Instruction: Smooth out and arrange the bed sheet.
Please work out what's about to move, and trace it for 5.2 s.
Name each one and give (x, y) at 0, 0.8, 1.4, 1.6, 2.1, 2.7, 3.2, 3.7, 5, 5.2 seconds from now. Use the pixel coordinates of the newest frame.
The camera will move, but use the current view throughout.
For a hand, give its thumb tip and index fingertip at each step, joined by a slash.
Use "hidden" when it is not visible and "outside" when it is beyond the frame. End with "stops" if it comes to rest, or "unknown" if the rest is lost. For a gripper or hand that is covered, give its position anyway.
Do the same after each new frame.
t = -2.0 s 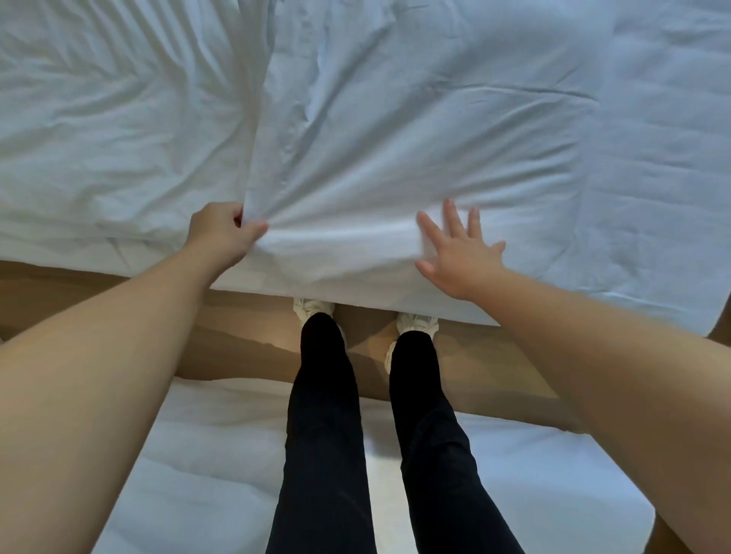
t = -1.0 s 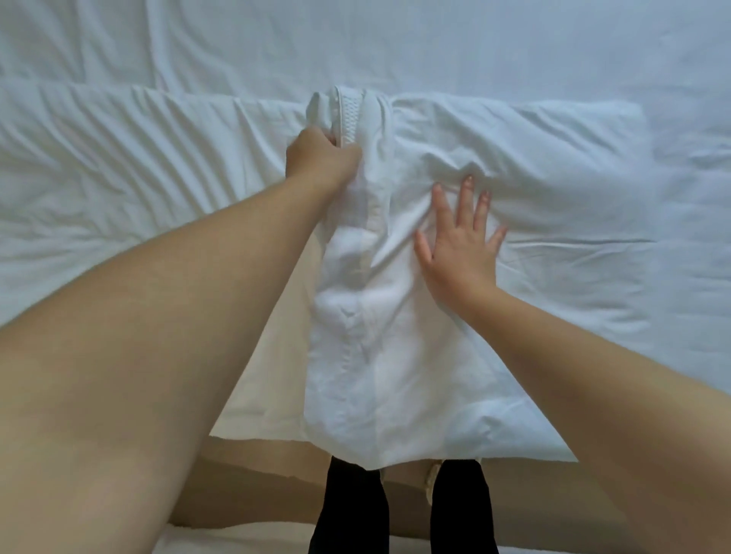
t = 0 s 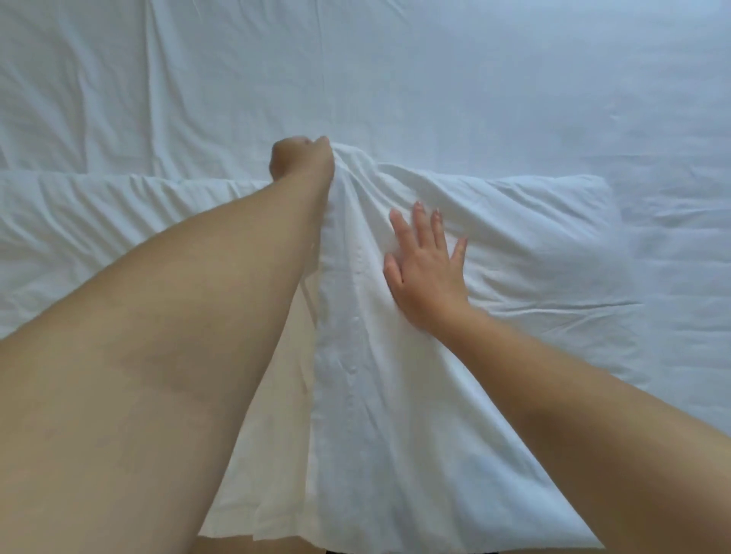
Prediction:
white duvet: (337, 331) (308, 321) (252, 308) (222, 285) (235, 310) (330, 302) (364, 286) (301, 272) (249, 277) (249, 277)
left hand: (322, 149)/(323, 167) (283, 174)/(285, 208) (309, 286)/(311, 321) (280, 261)/(280, 285) (354, 334)/(325, 300) (339, 251)/(313, 222) (404, 275)/(392, 236) (421, 416)/(404, 368) outside outside
right hand: (392, 254)/(396, 207) (383, 241)/(398, 196) (390, 298)/(402, 250) (393, 315)/(402, 266) (427, 355)/(428, 307) (501, 233)/(511, 203) (482, 260)/(479, 222) (516, 400)/(508, 359) outside outside

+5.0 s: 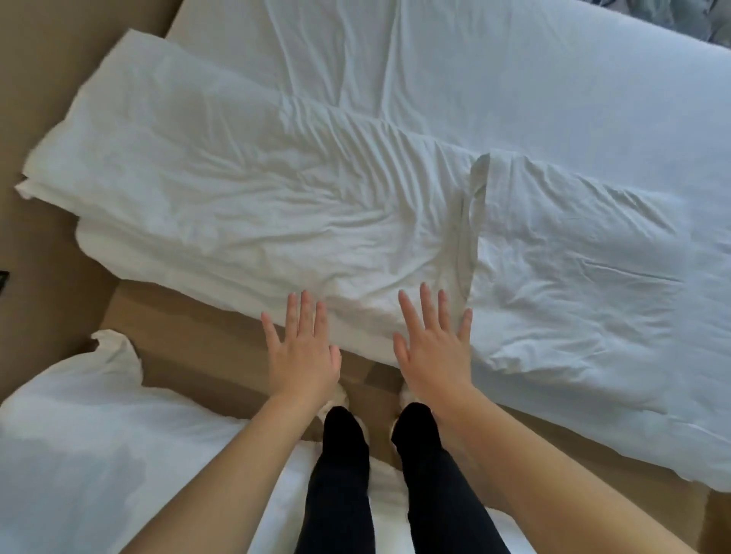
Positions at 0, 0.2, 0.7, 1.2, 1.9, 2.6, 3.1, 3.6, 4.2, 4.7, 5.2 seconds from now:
white duvet: (371, 228) (371, 228) (371, 228) (175, 126) (145, 102) (431, 215) (440, 220) (433, 224) (434, 225) (414, 230) (422, 232)
left hand: (337, 334)/(319, 292) (270, 311)/(249, 272) (106, 221)/(80, 202) (36, 149)/(61, 185) (68, 123)/(40, 96) (374, 299)/(388, 283) (328, 252)/(336, 220) (287, 281)/(301, 247) (287, 302)/(309, 265) (339, 217)/(350, 189) (361, 163)/(370, 137)
right hand: (399, 326)/(406, 286) (341, 296)/(346, 255) (163, 194)/(166, 163) (107, 191)/(119, 166) (96, 82)/(93, 109) (417, 228)/(432, 240) (411, 265)/(411, 269) (399, 334)/(405, 342) (402, 334)/(408, 337) (424, 199)/(427, 212) (458, 134)/(456, 141)

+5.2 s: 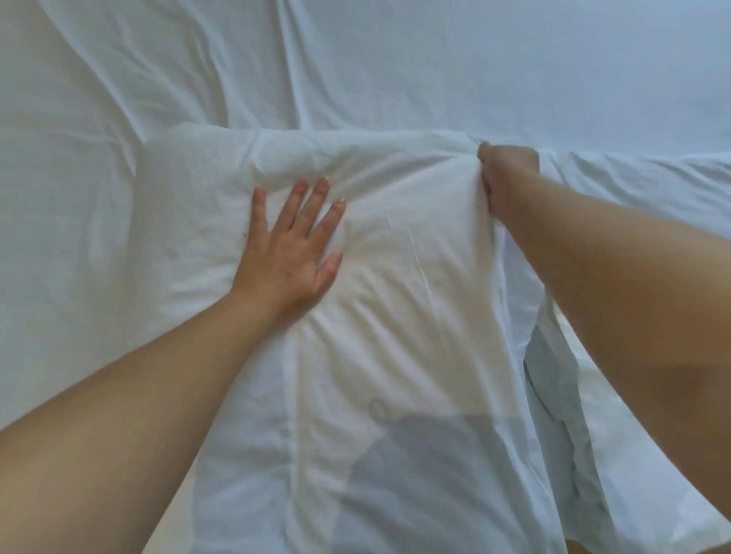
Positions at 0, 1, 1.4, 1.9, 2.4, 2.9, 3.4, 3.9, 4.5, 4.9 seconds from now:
white duvet: (480, 331) (508, 325) (587, 334) (615, 316) (665, 338) outside hidden (322, 360) (345, 344) (357, 334)
left hand: (338, 252)/(335, 199) (488, 328)/(484, 284) (581, 306)/(555, 251) (594, 306)/(549, 277) outside/(694, 292) outside unknown
right hand: (477, 147)/(473, 159) (546, 280)/(556, 235) (705, 303)/(723, 272) outside outside outside unknown

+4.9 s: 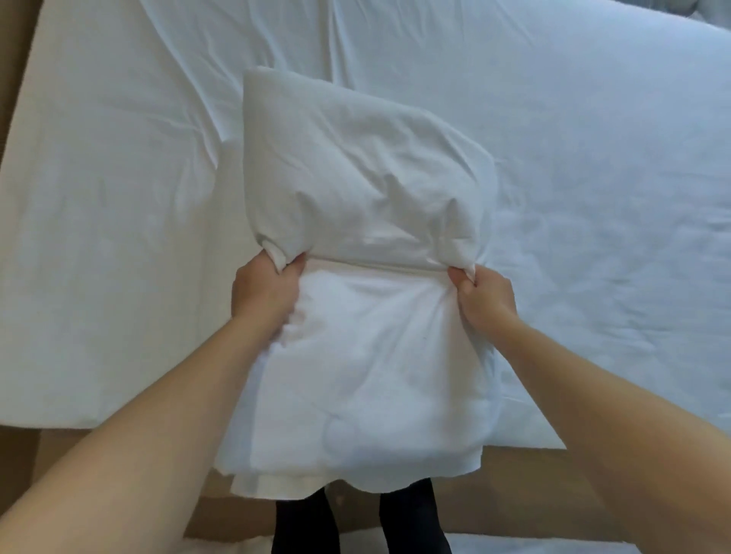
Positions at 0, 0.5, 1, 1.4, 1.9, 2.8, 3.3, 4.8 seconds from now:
white duvet: (365, 286) (274, 267) (301, 270) (302, 270) (304, 273) (310, 307) (318, 283) outside
left hand: (304, 244)/(293, 267) (200, 226)/(144, 209) (195, 307)/(143, 303) (164, 364)/(131, 387) (137, 394)/(138, 399) (183, 375)/(146, 335) (246, 253)/(163, 226) outside
right hand: (455, 263)/(456, 284) (321, 249)/(346, 199) (381, 318)/(398, 280) (437, 410)/(421, 425) (383, 433)/(392, 426) (441, 377)/(472, 344) (389, 245)/(441, 217) (159, 54)/(249, 94)

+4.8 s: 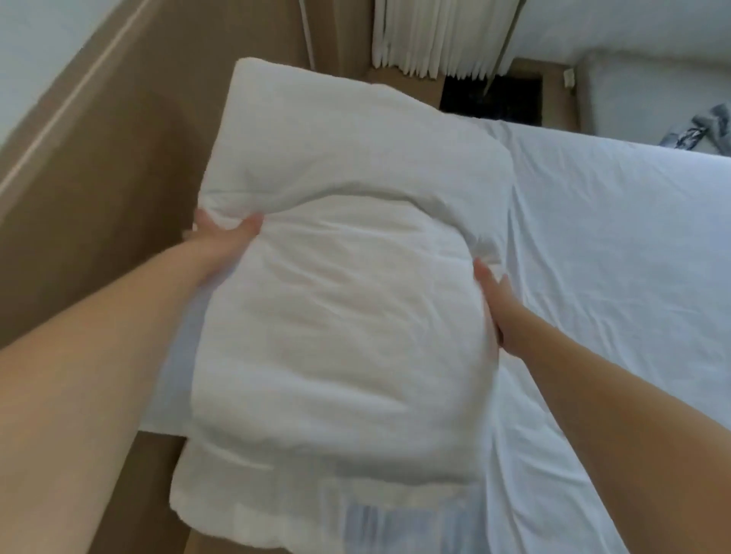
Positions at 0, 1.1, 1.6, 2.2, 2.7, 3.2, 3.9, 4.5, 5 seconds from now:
white duvet: (348, 280) (304, 289) (306, 291) (329, 299) (384, 303) (373, 300) (379, 300) (383, 343) (366, 360)
left hand: (262, 208)/(196, 209) (219, 294)/(176, 297) (205, 299)/(172, 307) (269, 289)/(229, 287) (373, 310)/(330, 308) (364, 329)/(319, 331) (414, 374)/(378, 366) (412, 408)/(391, 398) (419, 400)/(398, 396)
right hand: (473, 260)/(501, 273) (257, 202)/(239, 180) (246, 198)/(232, 180) (293, 236)/(275, 222) (376, 258)/(355, 232) (381, 239)/(365, 210) (415, 322)/(396, 286) (387, 379)/(361, 342) (344, 400)/(321, 352)

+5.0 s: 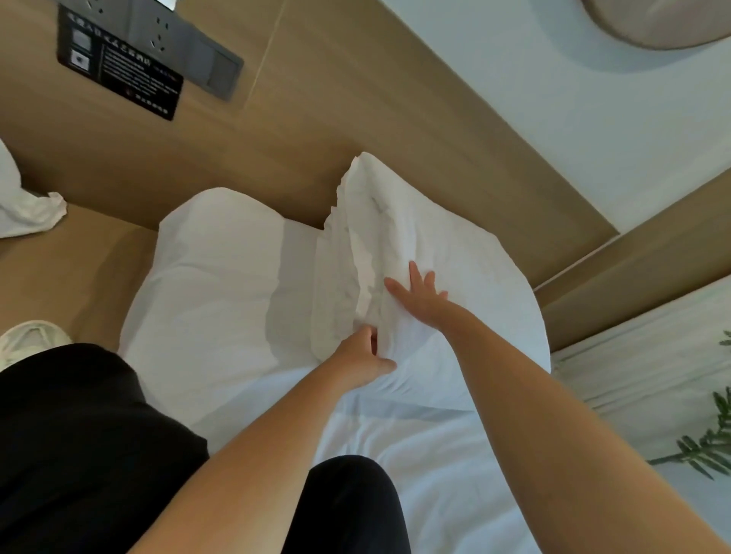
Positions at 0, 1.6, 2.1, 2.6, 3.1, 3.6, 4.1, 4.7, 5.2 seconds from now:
white duvet: (434, 286) (435, 294) (440, 289) (447, 294) (462, 300) (450, 300) (443, 301) (444, 308) (426, 310)
left hand: (394, 363)/(385, 345) (357, 379)/(370, 377) (369, 361)/(383, 350) (360, 357)/(353, 364) (379, 355)/(433, 333) (366, 352)/(427, 333) (372, 380)/(419, 334) (453, 273)/(441, 243) (428, 274)/(414, 245)
right hand: (384, 279)/(412, 264) (435, 358)/(397, 371) unknown

